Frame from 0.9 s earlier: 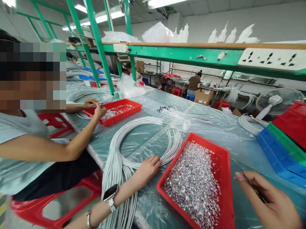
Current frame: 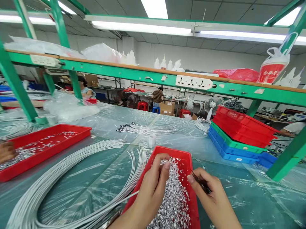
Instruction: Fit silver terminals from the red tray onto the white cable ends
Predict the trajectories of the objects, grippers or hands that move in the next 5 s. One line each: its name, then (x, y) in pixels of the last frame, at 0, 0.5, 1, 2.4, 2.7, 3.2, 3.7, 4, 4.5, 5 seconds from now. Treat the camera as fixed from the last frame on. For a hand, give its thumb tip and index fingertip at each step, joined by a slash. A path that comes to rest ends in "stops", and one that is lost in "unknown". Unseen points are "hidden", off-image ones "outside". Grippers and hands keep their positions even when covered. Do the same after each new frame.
dark metal thread snips: (202, 183) (184, 184) (182, 184) (206, 181) (203, 178) (206, 199) (202, 205) (202, 193) (194, 183) (200, 181)
thin white cable: (129, 197) (134, 194) (134, 193) (133, 184) (134, 189) (136, 186) (139, 187) (141, 186) (139, 182) (137, 184)
left hand: (168, 163)/(171, 162) (174, 190)/(179, 190) (176, 185)/(185, 184) (170, 179)/(178, 181) (171, 185)/(179, 186) (169, 187)/(178, 190) (169, 190)/(181, 194) (169, 188)/(180, 202) (167, 187)/(179, 196) (171, 184)/(180, 188)
right hand: (188, 175)/(195, 191) (185, 183)/(176, 180) (183, 181)/(175, 181) (188, 173)/(197, 188) (187, 173)/(189, 175) (185, 188)/(182, 185) (188, 195)/(187, 200) (186, 196)/(188, 203) (178, 186)/(185, 197) (182, 177)/(182, 183)

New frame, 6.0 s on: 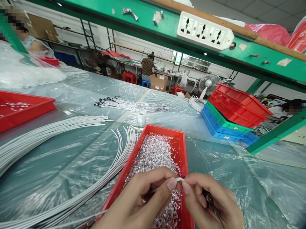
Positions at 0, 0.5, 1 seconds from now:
thin white cable: (99, 214) (107, 202) (103, 206)
left hand: (182, 180)/(178, 200) (175, 185)/(180, 176) (174, 170)/(181, 172)

